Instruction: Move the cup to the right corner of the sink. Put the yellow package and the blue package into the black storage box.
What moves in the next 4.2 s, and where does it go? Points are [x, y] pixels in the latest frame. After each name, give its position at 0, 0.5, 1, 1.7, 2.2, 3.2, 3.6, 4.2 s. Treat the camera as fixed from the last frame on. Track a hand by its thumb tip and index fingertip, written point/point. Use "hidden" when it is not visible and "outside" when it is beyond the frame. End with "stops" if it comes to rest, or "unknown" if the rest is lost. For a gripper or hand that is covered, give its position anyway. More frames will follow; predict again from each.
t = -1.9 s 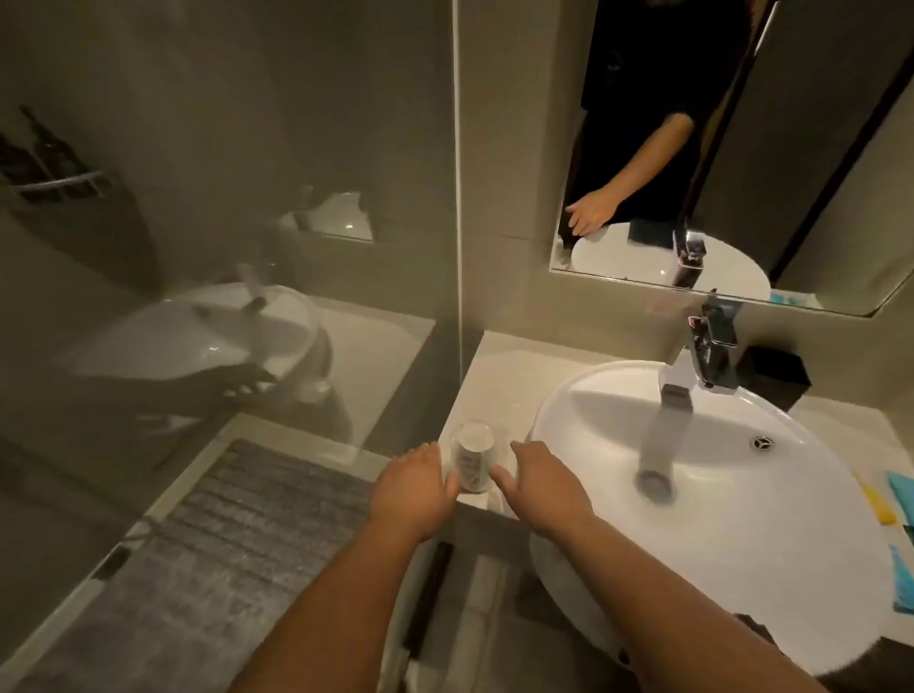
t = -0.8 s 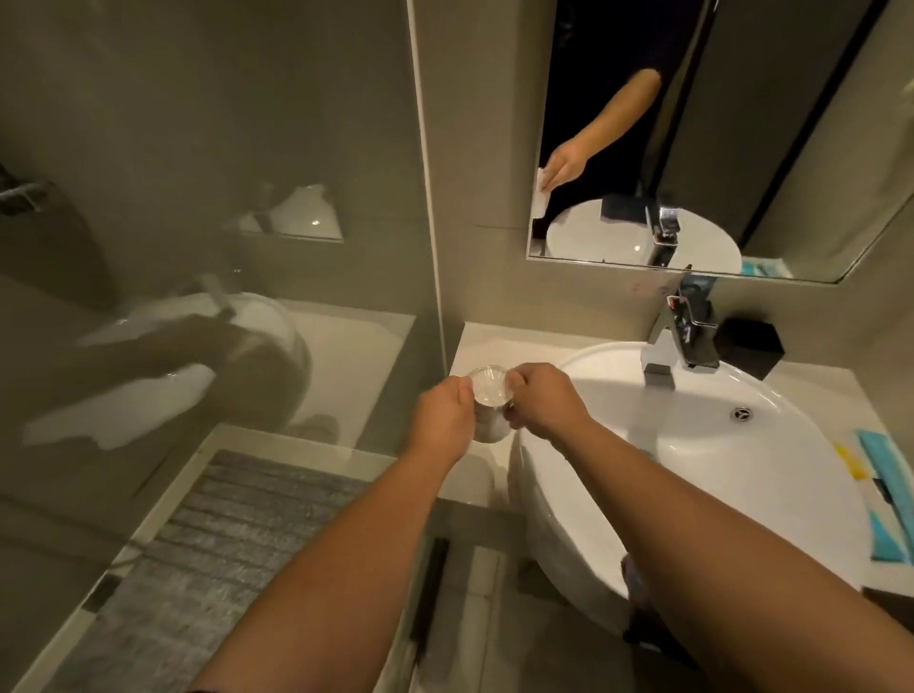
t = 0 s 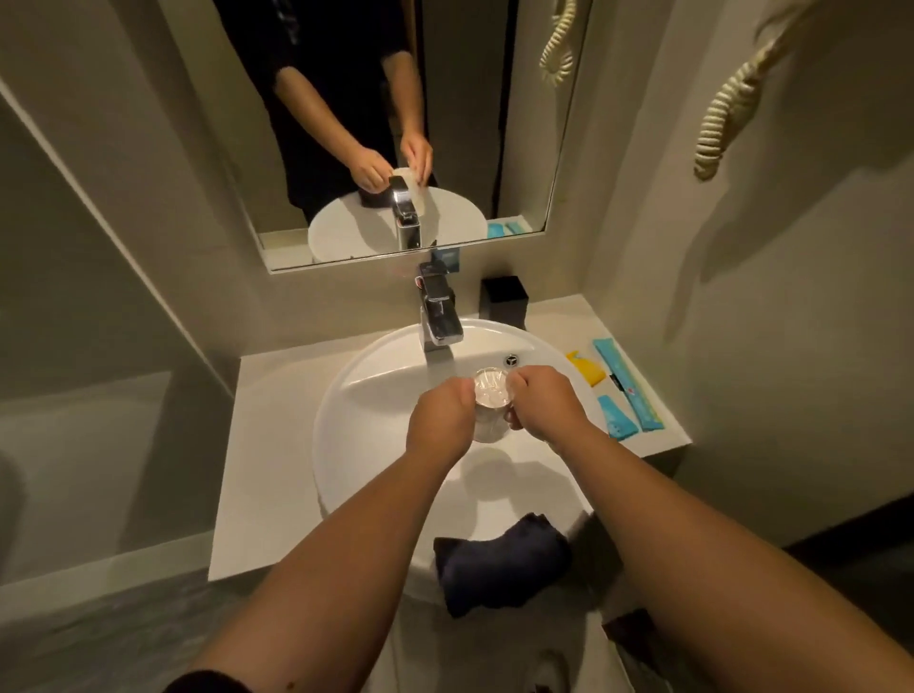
plastic-wrapped white cup: [491, 402] [573, 315] [575, 290] [573, 294] [576, 285] stops
small yellow package: [586, 367] [586, 367] [586, 367] [586, 367] [586, 367] [518, 264] [498, 294] [496, 300]
left hand: [465, 383]/[471, 402] [549, 293]/[553, 317] [557, 270]/[558, 291] [554, 275]/[554, 292] [564, 318]/[553, 323] [542, 331]/[525, 345] stops
right hand: [514, 385]/[507, 403] [594, 298]/[583, 319] [593, 276]/[581, 292] [588, 279]/[581, 295] [600, 315]/[600, 330] [522, 261]/[531, 266] [506, 279]/[506, 289] [511, 282]/[514, 290]

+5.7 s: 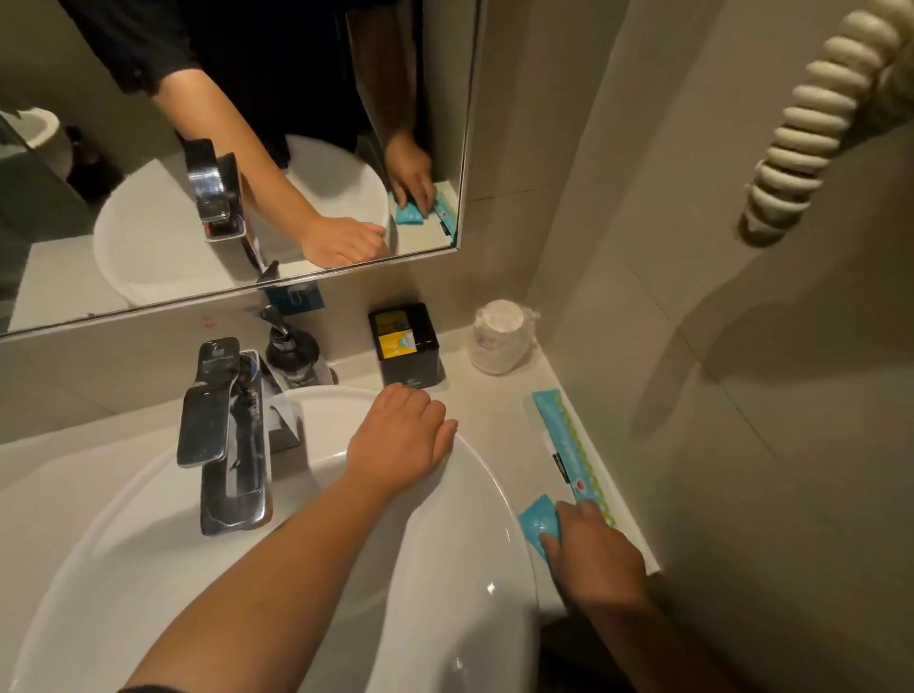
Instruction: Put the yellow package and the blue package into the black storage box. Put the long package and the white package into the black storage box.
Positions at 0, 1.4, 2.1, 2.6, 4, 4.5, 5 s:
small blue package: [538, 523] [402, 322] [403, 343] [398, 342] hidden hidden hidden
long teal package: [571, 454] [571, 454] [571, 454] hidden [418, 248] [404, 296] [396, 303]
left hand: [451, 415]/[428, 427] [371, 297]/[379, 306] [378, 328]/[376, 324] [397, 392]/[390, 376] [390, 276]/[399, 278] [384, 332]/[393, 340] [380, 345]/[372, 332]
right hand: [539, 526]/[551, 511] [411, 295]/[410, 305] [412, 330]/[417, 312] [478, 332]/[472, 342] [421, 274]/[422, 283] [411, 327]/[420, 344] [407, 331]/[418, 324]

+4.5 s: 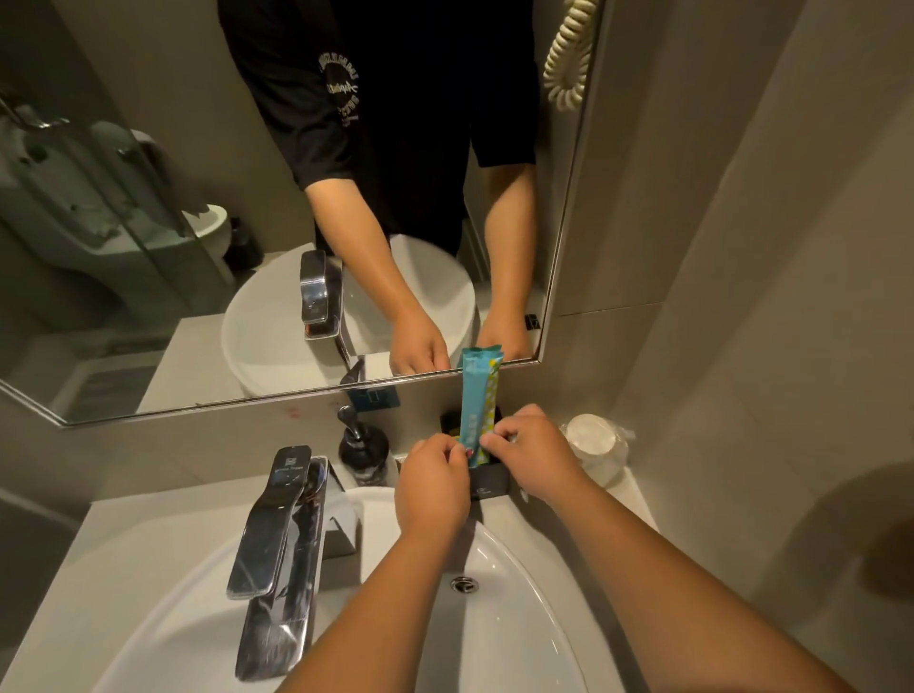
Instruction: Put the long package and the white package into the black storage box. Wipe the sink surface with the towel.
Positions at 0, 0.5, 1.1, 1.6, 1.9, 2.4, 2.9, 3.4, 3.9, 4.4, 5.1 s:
long teal package: [478, 404] [470, 411] [460, 398] stops
long white package with black label: hidden hidden [656, 633] [657, 625] [539, 397] [472, 401] [476, 420] [472, 409] [473, 417] stops
left hand: [454, 440]/[462, 449] [448, 454]/[442, 437] [453, 531]/[437, 484] [450, 532]/[436, 489] [490, 426]/[496, 411] [456, 416]/[464, 414] [455, 436]/[462, 441] [441, 445]/[433, 431] [464, 568]/[448, 528] outside outside
right hand: [483, 436]/[491, 456] [478, 440]/[491, 432] [663, 656]/[670, 642] [656, 632]/[673, 666] [538, 428]/[538, 439] [480, 421]/[477, 420] [478, 442]/[485, 459] [473, 449]/[494, 422] [512, 579]/[515, 516] outside outside

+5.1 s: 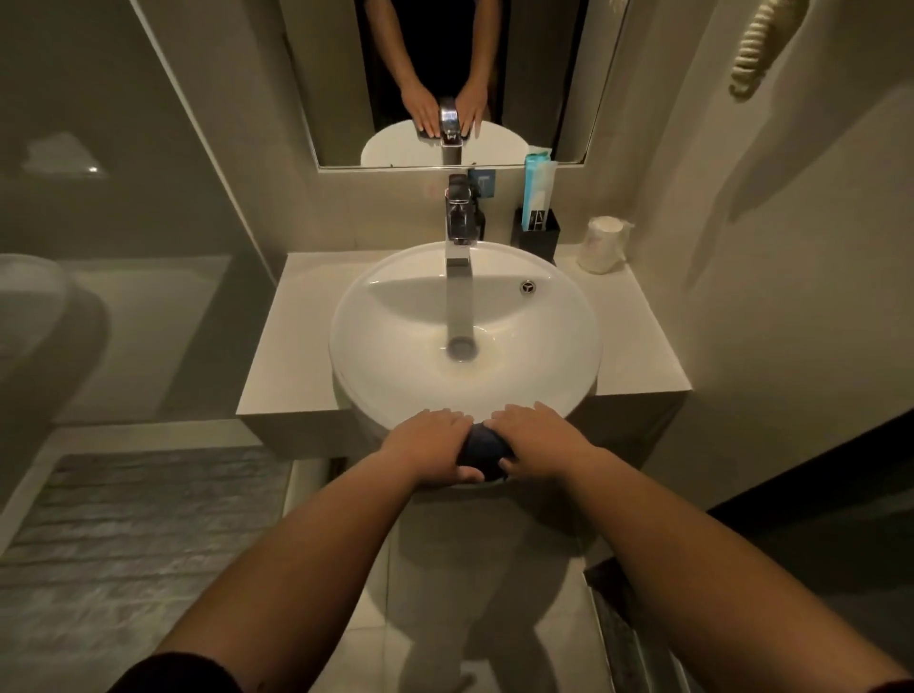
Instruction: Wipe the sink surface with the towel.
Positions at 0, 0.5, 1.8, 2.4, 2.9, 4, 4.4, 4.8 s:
dark navy towel: [484, 450] [492, 462] [238, 253] [315, 271] [306, 302] [284, 322] [349, 264] [342, 288]
left hand: [483, 471]/[470, 435] [465, 476]/[470, 467] [241, 256]/[242, 253] [312, 279]/[314, 260] [301, 310]/[302, 291] [260, 305]/[276, 304] [337, 273]/[354, 252] [330, 304]/[351, 284]
right hand: [495, 460]/[488, 436] [509, 448]/[506, 427] [380, 258]/[399, 256] [391, 270]/[406, 260] stops

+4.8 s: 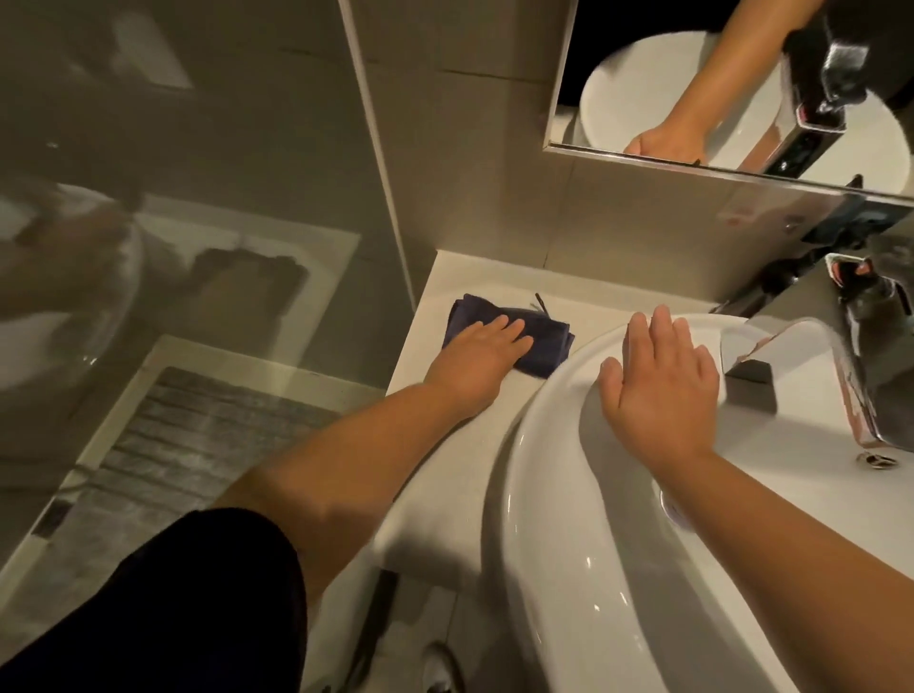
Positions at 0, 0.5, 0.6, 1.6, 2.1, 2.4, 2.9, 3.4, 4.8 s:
dark navy towel: [511, 336] [434, 533] [434, 560] outside outside outside hidden outside outside
left hand: [490, 363]/[528, 335] [431, 575]/[465, 519] [431, 605]/[466, 543] outside outside/[822, 664] outside unknown
right hand: [617, 362]/[642, 327] [614, 360]/[639, 317] [613, 360]/[639, 318] outside outside outside unknown

